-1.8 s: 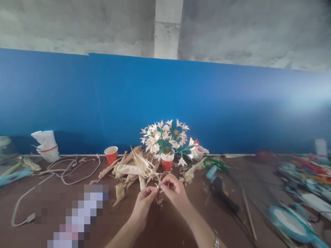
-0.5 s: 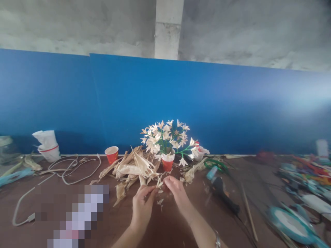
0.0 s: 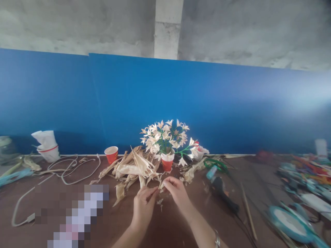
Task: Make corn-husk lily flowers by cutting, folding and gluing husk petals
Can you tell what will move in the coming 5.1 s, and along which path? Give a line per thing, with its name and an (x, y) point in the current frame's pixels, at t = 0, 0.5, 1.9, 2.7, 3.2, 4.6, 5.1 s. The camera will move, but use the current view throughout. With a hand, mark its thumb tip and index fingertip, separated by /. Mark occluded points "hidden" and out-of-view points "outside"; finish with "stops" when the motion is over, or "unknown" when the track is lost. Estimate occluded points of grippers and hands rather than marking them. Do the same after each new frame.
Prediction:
left hand: (159, 191)/(160, 188) (160, 192)/(161, 187) (162, 194)/(161, 198) (160, 193)/(159, 197) (163, 194)/(161, 200) (157, 188)/(157, 191) (160, 191)/(160, 194)
right hand: (163, 181)/(163, 188) (165, 179)/(165, 185) (165, 179)/(165, 189) (162, 190)/(162, 193) (165, 191)/(163, 187) (164, 178)/(162, 186) (162, 187)/(162, 190)

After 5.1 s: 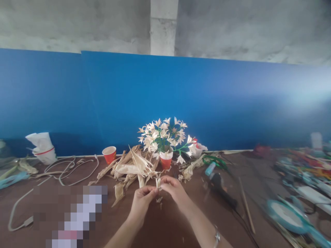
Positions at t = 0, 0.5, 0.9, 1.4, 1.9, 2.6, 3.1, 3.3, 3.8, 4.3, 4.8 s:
small corn-husk lily flower: (158, 183) (159, 185) (159, 184) (159, 184) (157, 184) (158, 185) (159, 183) (159, 185) (163, 191) (165, 195) (168, 198)
left hand: (159, 189)/(159, 193) (160, 192)/(161, 196) (159, 191)/(159, 195) (156, 190)/(158, 189) (156, 189)/(159, 190) (157, 190)/(157, 193) (159, 190)/(159, 190) (158, 189)/(158, 192) (160, 195)/(162, 197) (160, 195)/(162, 197) (160, 196)/(162, 202)
right hand: (161, 185)/(161, 188) (162, 188)/(161, 190) (161, 188)/(160, 190) (161, 186)/(161, 189) (161, 187)/(159, 189) (160, 188)/(158, 190) (162, 186)/(160, 187) (163, 180)/(160, 183) (164, 190)/(162, 190) (166, 190)/(164, 190) (167, 195)/(166, 197)

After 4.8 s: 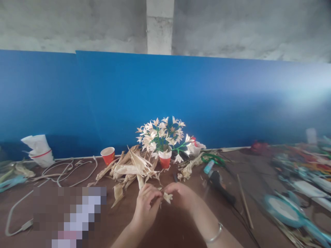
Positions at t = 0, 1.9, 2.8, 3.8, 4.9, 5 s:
small corn-husk lily flower: (168, 197) (154, 178) (155, 179) (154, 179) (152, 176) (151, 174)
black hot glue gun: (218, 184) (187, 184) (168, 192) (168, 192) (204, 181) (214, 180)
left hand: (160, 195)/(162, 201) (156, 183)/(156, 190) (157, 184)/(158, 191) (158, 185)/(157, 191) (155, 184)/(155, 188) (154, 184)/(153, 187)
right hand: (166, 194)/(166, 196) (187, 187)/(187, 182) (171, 194)/(171, 195) (172, 194)/(171, 195) (206, 187)/(204, 181) (213, 186)/(211, 179)

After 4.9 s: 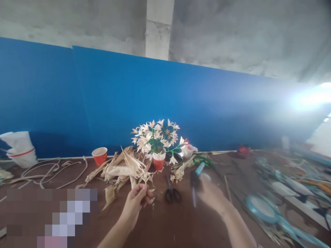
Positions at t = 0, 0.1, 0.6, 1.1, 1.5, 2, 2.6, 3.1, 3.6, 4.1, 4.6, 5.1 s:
black hot glue gun: (195, 182) (203, 181) (206, 183) stops
small corn-husk petal piece: hidden hidden hidden hidden hidden (155, 180) (151, 178) (146, 178) (145, 179) (144, 179) (143, 180) hidden
right hand: (196, 189)/(194, 183) (203, 187)/(201, 180) (158, 188)/(153, 189) (155, 190)/(151, 189) (153, 190)/(149, 191) (160, 184)/(155, 184) (157, 185)/(153, 185) (147, 181)/(147, 182) (147, 181)/(147, 182) (147, 181)/(146, 182) (147, 182)/(145, 181) (147, 181)/(150, 186)

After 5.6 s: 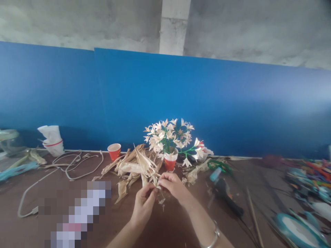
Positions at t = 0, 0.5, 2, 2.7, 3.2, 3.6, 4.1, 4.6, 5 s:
left hand: (159, 188)/(158, 194) (159, 188)/(155, 185) (159, 187)/(154, 189) (160, 189)/(156, 193) (162, 189)/(159, 190) (160, 186)/(158, 190) (159, 189)/(158, 193) (157, 182)/(157, 190) (157, 183)/(158, 186)

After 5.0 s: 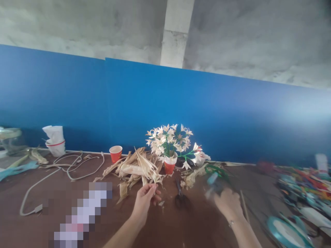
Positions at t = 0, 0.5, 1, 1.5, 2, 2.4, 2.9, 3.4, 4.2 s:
black hot glue gun: (220, 189) (168, 192) (167, 194) (167, 195) (166, 195) (166, 195) (166, 195) (166, 195) (169, 194)
right hand: (216, 193)/(222, 192) (169, 197)/(169, 199) (169, 199)/(167, 198) (169, 199)/(167, 198) (170, 199)/(166, 198) (170, 199)/(166, 198) (170, 198)/(167, 197) (170, 200)/(167, 199) (170, 196)/(168, 196)

